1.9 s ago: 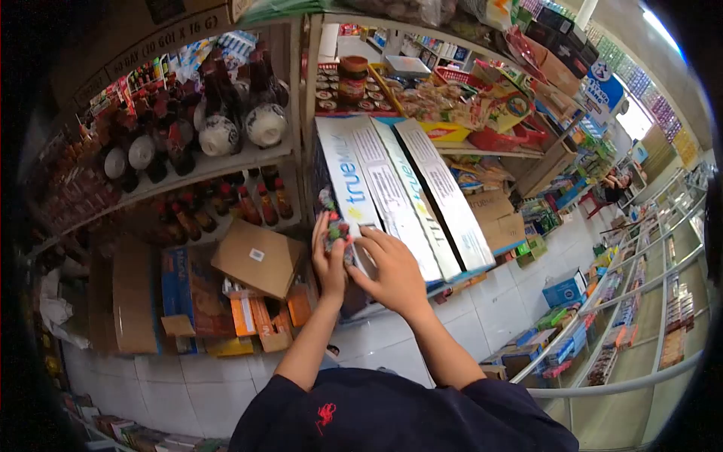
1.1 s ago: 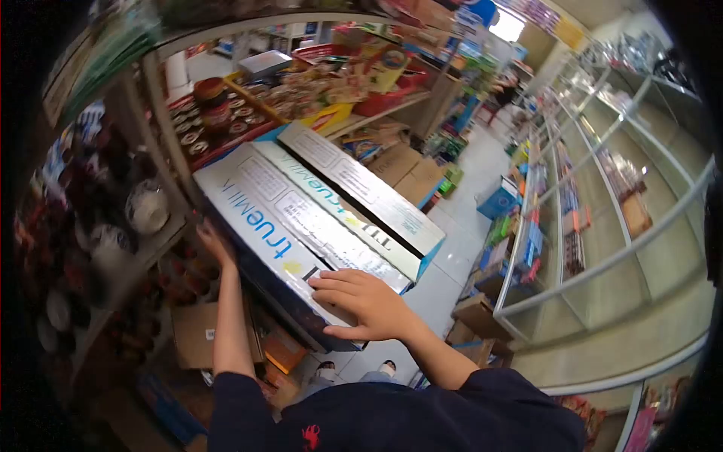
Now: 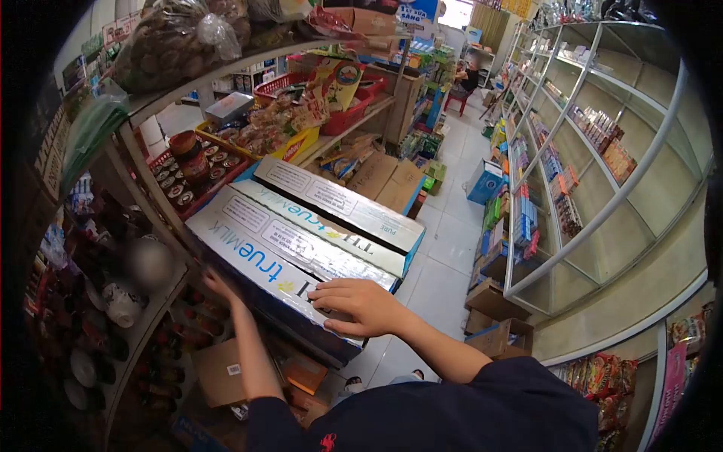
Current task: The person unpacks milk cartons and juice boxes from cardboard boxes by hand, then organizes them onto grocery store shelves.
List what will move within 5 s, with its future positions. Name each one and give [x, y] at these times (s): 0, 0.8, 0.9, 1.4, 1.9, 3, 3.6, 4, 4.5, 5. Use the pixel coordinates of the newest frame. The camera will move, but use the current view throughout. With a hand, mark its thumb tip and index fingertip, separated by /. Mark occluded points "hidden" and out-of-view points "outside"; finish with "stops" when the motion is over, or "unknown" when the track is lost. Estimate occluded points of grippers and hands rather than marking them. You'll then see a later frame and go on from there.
multicolored patterned cleaning cloth: [206, 271] [213, 276] [214, 276] [218, 279] [227, 284] [381, 375] [372, 332] [385, 295] [384, 299] [382, 311]
left hand: [211, 264]/[212, 261] [271, 313]/[261, 309] [302, 332]/[289, 326] [220, 275]/[222, 273] [241, 287]/[236, 282] [358, 363]/[368, 356] [372, 338]/[362, 322] [368, 311]/[351, 288] [368, 309]/[351, 286] [363, 312]/[344, 287]
right hand: [331, 324]/[322, 306] [329, 323]/[321, 309] [329, 322]/[320, 308] [325, 320]/[317, 307] [327, 310]/[316, 302] [377, 364]/[365, 351] [372, 350]/[380, 335] [376, 323]/[392, 305] [374, 325]/[389, 298] [374, 328]/[385, 305]

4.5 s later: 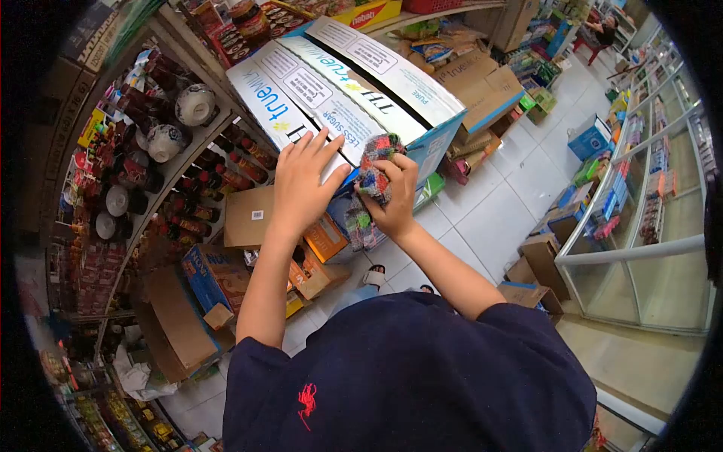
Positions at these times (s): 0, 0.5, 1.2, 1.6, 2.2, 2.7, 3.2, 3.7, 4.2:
multicolored patterned cleaning cloth: [378, 167] [380, 185] [409, 205] [416, 201] [336, 251] [283, 156] [317, 200] [274, 142] [330, 217]
left hand: [345, 168]/[340, 138] [337, 168]/[330, 137] [337, 231]/[337, 225] [340, 228]/[341, 220] [330, 253]/[324, 240] [287, 154]/[277, 147] [318, 198]/[308, 190] [277, 140]/[271, 136] [338, 228]/[328, 216]
right hand: [360, 194]/[380, 167] [367, 201]/[384, 178] [410, 200]/[421, 190] [411, 199]/[423, 188] [339, 256]/[339, 243] [307, 187]/[312, 162] [318, 196]/[327, 171] [323, 196]/[333, 173] [313, 192]/[318, 176]

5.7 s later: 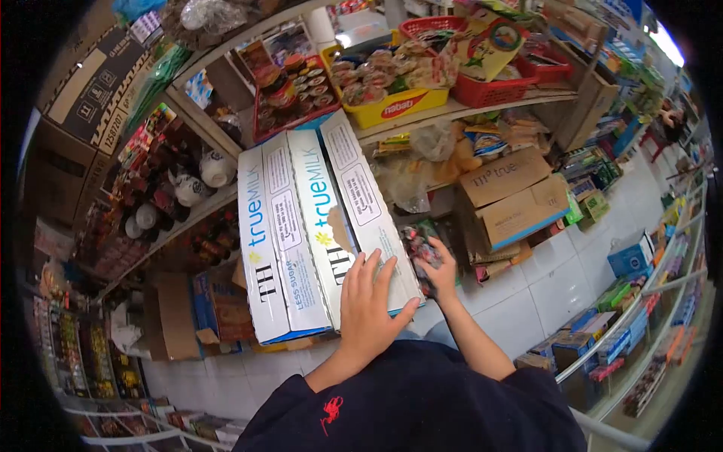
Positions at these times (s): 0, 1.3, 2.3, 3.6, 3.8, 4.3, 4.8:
multicolored patterned cleaning cloth: [420, 251] [353, 131] [390, 236] [423, 312] [449, 297] [520, 262] [550, 192]
left hand: [411, 301]/[390, 260] [409, 273]/[386, 255] [410, 274]/[383, 263] [401, 278]/[378, 266] [410, 292]/[397, 280] [649, 309]/[652, 303] [648, 187]/[645, 193]
right hand: [414, 264]/[425, 242] [357, 135]/[358, 127] [383, 223]/[385, 220] [415, 310]/[410, 311] [446, 285]/[439, 284] [524, 247]/[530, 244] [550, 188]/[555, 183]

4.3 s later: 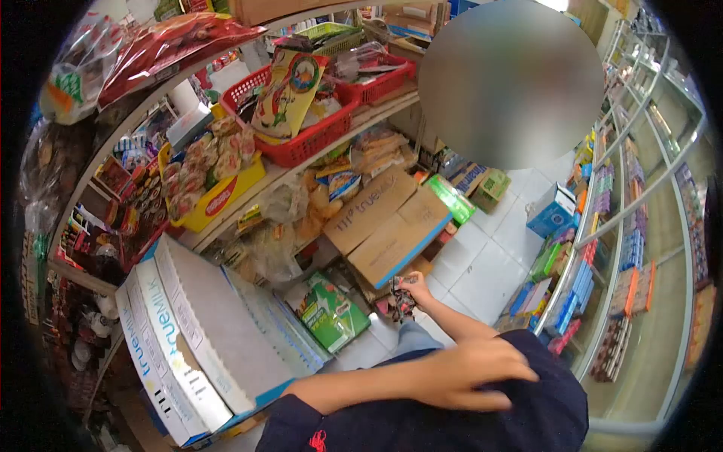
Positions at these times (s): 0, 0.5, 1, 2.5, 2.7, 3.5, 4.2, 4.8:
multicolored patterned cleaning cloth: [400, 299] [419, 209] [392, 247] [418, 202] [390, 245] [389, 266] [337, 239] [376, 186]
left hand: [506, 394]/[516, 378] [509, 190]/[508, 198] [360, 272]/[348, 274] [360, 269]/[349, 248] stops
right hand: [398, 284]/[406, 277] [418, 205]/[423, 197] [386, 257]/[382, 251] [420, 204]/[416, 195] [390, 248]/[388, 242] [395, 279]/[387, 273] [339, 245]/[331, 242] [372, 190]/[372, 179]

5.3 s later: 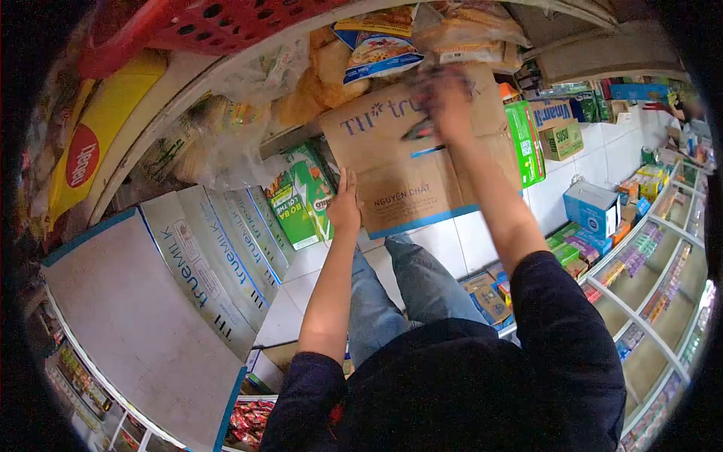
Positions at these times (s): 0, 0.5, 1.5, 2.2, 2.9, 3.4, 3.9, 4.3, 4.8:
multicolored patterned cleaning cloth: [435, 96] [349, 143] [439, 107] [441, 104] [449, 107] [393, 147] [384, 167] [471, 85] [406, 120]
right hand: [427, 105]/[428, 88] [347, 150]/[343, 132] [431, 111]/[428, 96] [436, 108]/[434, 91] [444, 121]/[439, 99] [396, 155]/[389, 146] [391, 181]/[380, 161] [456, 86]/[463, 68] [405, 129]/[399, 115]

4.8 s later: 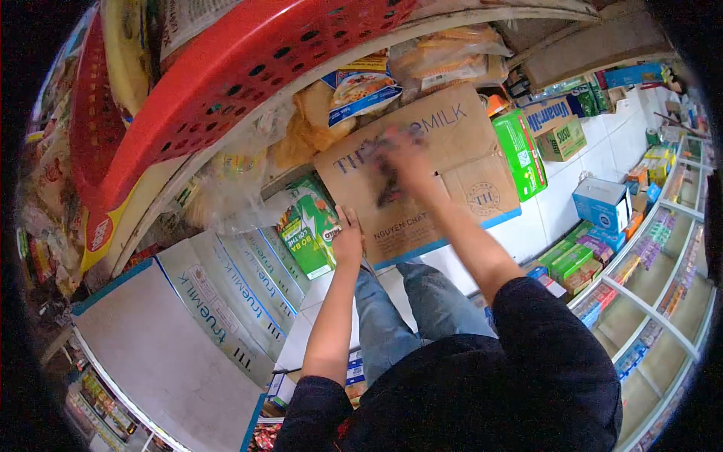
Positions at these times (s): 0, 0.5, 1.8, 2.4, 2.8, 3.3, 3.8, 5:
multicolored patterned cleaning cloth: [393, 155] [390, 149] [489, 186] [412, 240] [425, 212] [441, 212] [381, 238] [447, 203]
left hand: [359, 239]/[349, 213] [358, 237]/[348, 211] [359, 238]/[351, 208] [359, 239]/[350, 211] [356, 236]/[350, 210] [359, 231]/[349, 209] [348, 229]/[346, 209] [341, 240]/[351, 213]
right hand: [393, 164]/[386, 150] [384, 154]/[380, 139] [477, 196]/[475, 182] [414, 248]/[407, 234] [419, 223]/[420, 205] [439, 218]/[441, 204] [377, 242]/[379, 229] [427, 207]/[433, 193]

